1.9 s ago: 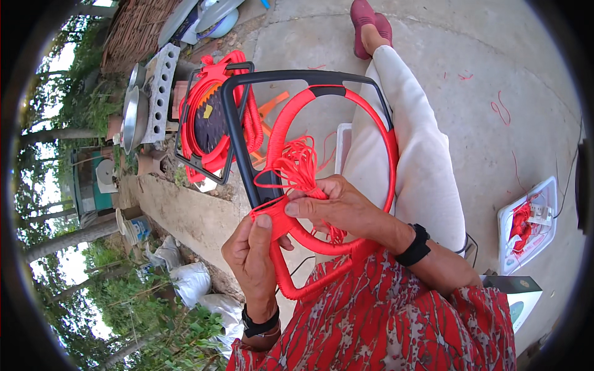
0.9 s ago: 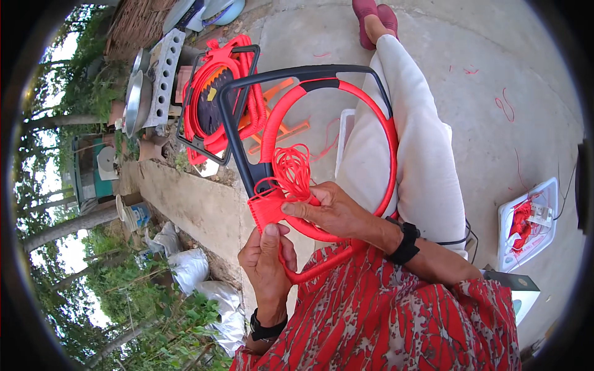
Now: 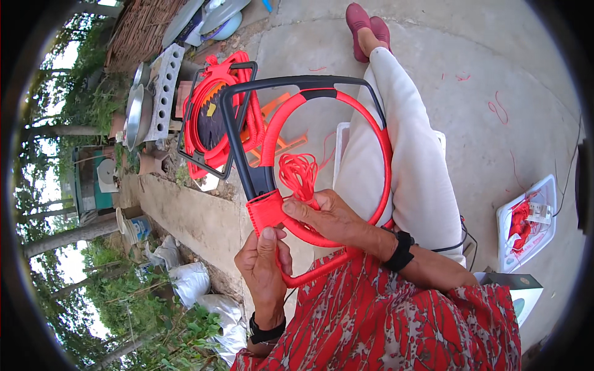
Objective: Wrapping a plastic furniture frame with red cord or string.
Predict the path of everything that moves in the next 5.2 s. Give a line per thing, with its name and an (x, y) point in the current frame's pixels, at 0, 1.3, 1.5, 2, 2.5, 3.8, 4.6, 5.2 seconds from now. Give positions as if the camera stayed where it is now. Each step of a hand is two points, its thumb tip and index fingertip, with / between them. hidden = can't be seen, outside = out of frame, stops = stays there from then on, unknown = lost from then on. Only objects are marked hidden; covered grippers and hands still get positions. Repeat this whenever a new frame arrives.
black plastic frame partly wrapped in red cord: (308, 174) (313, 175) (320, 170) (424, 175) (462, 193) (436, 175) (441, 175) (440, 178)
bundle of red cord: (303, 185) (310, 175) (328, 162) (502, 202) (532, 236) (525, 198) (504, 205) (512, 212)
left hand: (266, 229)/(284, 235) (254, 226)/(279, 222) (273, 201)/(300, 186) (423, 181)/(445, 183) (477, 202)/(481, 219) (457, 196)/(463, 199) (457, 187)/(468, 197) (453, 184)/(463, 195)
right hand: (286, 206)/(284, 215) (289, 189)/(291, 206) (308, 188)/(301, 189) (478, 202)/(464, 169) (538, 222)/(527, 215) (524, 184)/(504, 179) (475, 216)/(476, 212) (484, 213)/(479, 216)

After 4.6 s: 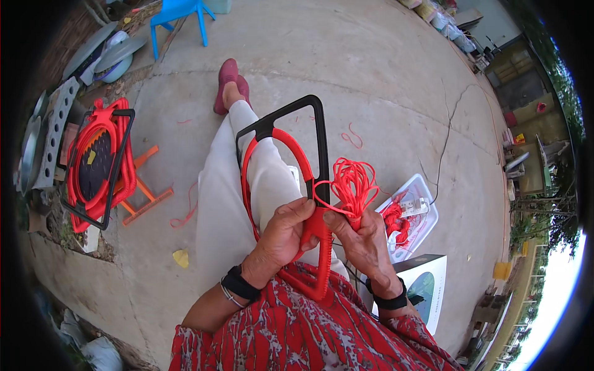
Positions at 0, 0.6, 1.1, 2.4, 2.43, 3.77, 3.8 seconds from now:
black plastic frame partly wrapped in red cord: (291, 195) (292, 198) (284, 195) (265, 199) (264, 199) (258, 214) (258, 214)
bundle of red cord: (355, 199) (365, 203) (386, 151) (302, 193) (303, 193) (218, 174) (219, 175)
left hand: (307, 199)/(321, 206) (304, 199)/(316, 206) (290, 200)/(295, 196) (258, 205)/(273, 201) (259, 205)/(276, 203) (228, 175)/(231, 160) (226, 175)/(229, 160)
right hand: (328, 215)/(330, 213) (337, 212)/(335, 217) (371, 162)/(372, 157) (292, 223)/(284, 219) (293, 222)/(285, 218) (259, 199)/(248, 179) (261, 199)/(250, 178)

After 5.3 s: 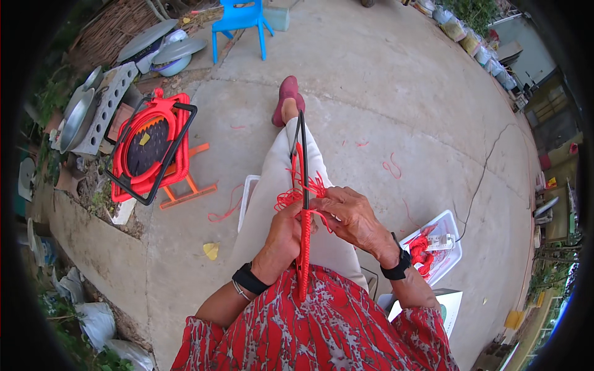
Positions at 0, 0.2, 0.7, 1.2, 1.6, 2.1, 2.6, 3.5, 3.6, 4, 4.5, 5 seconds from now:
black plastic frame partly wrapped in red cord: (303, 206) (305, 204) (306, 203) (318, 203) (302, 208) (295, 214) (295, 214) (295, 214) (295, 214) (295, 206) (285, 206) (289, 208)
bundle of red cord: (304, 197) (307, 198) (465, 188) (559, 261) (539, 208) (500, 120) (308, 210) (276, 199) (312, 193) (496, 214) (505, 177) (318, 198)
left hand: (302, 199)/(309, 203) (300, 198)/(312, 203) (303, 205)/(319, 207) (321, 204)/(328, 193) (314, 212)/(306, 185) (287, 197)/(289, 197) (272, 201)/(277, 203) (274, 205)/(270, 203) (271, 210)/(266, 203) (280, 199)/(300, 202) (271, 202)/(291, 191) (271, 208)/(288, 199)
right hand: (327, 217)/(316, 203) (329, 211)/(318, 195) (500, 166)/(473, 165) unknown

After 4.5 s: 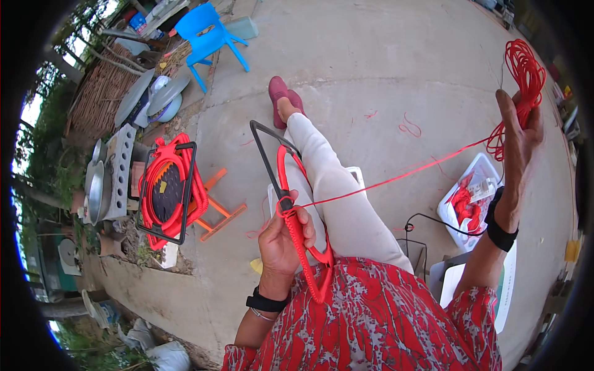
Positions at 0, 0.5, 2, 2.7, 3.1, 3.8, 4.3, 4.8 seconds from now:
black plastic frame partly wrapped in red cord: (295, 209) (300, 209) (306, 197) (303, 198) (301, 199) (303, 199) (305, 200) (294, 205)
bundle of red cord: (520, 102) (319, 192) (319, 193) (311, 200) (304, 206) (314, 196) (312, 201) (314, 167)
left hand: (279, 209)/(297, 191) (282, 215)/(298, 200) (281, 229)/(276, 219) unknown
right hand: (500, 94)/(507, 99) (312, 213)/(306, 204) (315, 213)/(304, 209) (305, 223)/(298, 217) (302, 230)/(296, 219) (306, 204)/(303, 209) (302, 223)/(297, 217) (310, 185)/(306, 185)

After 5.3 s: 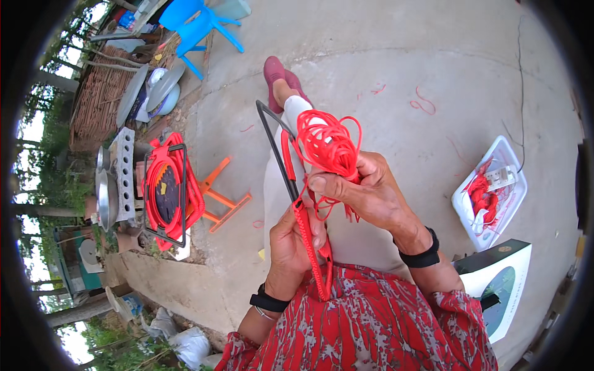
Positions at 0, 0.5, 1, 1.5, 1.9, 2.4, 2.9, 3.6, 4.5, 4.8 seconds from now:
black plastic frame partly wrapped in red cord: (297, 199) (320, 196) (330, 196) (321, 197) (313, 192) (317, 189) (312, 201) (296, 206) (286, 203) (276, 206)
bundle of red cord: (334, 160) (375, 188) (404, 186) (390, 206) (382, 198) (380, 195) (360, 177) (278, 173) (204, 193) (230, 148)
left hand: (288, 207)/(308, 203) (328, 197)/(347, 196) (346, 199)/(362, 205) (336, 207)/(351, 204) (332, 223)/(341, 217) (336, 222)/(344, 215) (304, 220)/(322, 211) (258, 226)/(294, 210) (259, 226)/(253, 221) (233, 227)/(233, 231)
right hand: (316, 184)/(317, 176) (370, 183)/(370, 201) (407, 166)/(399, 181) (396, 188)/(394, 205) (384, 188)/(378, 206) (375, 202)/(372, 217) (346, 195)/(338, 196) (277, 208)/(272, 195) (220, 210)/(248, 192) (232, 170)/(242, 168)

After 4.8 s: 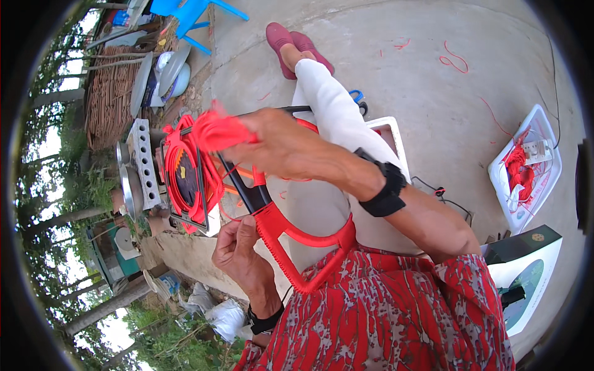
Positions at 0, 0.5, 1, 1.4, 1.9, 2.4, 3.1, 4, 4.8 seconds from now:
black plastic frame partly wrapped in red cord: (292, 190) (275, 194) (240, 219) (234, 238) (235, 239) (237, 243) (241, 241) stops
bundle of red cord: (227, 133) (283, 191) (242, 224) (232, 243) (235, 241) (234, 249) (234, 252) (244, 245) (255, 247)
left hand: (244, 218)/(246, 221) (238, 231)/(240, 234) (214, 269)/(217, 265) (214, 288)/(216, 281) (214, 293)/(217, 287) (216, 294)/(222, 290) (233, 296)/(228, 289) (240, 296)/(228, 291) (235, 295)/(233, 291)
right hand: (232, 160)/(246, 153) (268, 212)/(271, 212) (237, 252)/(242, 248) (229, 276)/(230, 262) (242, 273)/(243, 265) (239, 289)/(232, 268) (233, 290)/(229, 267) (242, 286)/(237, 264) (253, 274)/(244, 262)

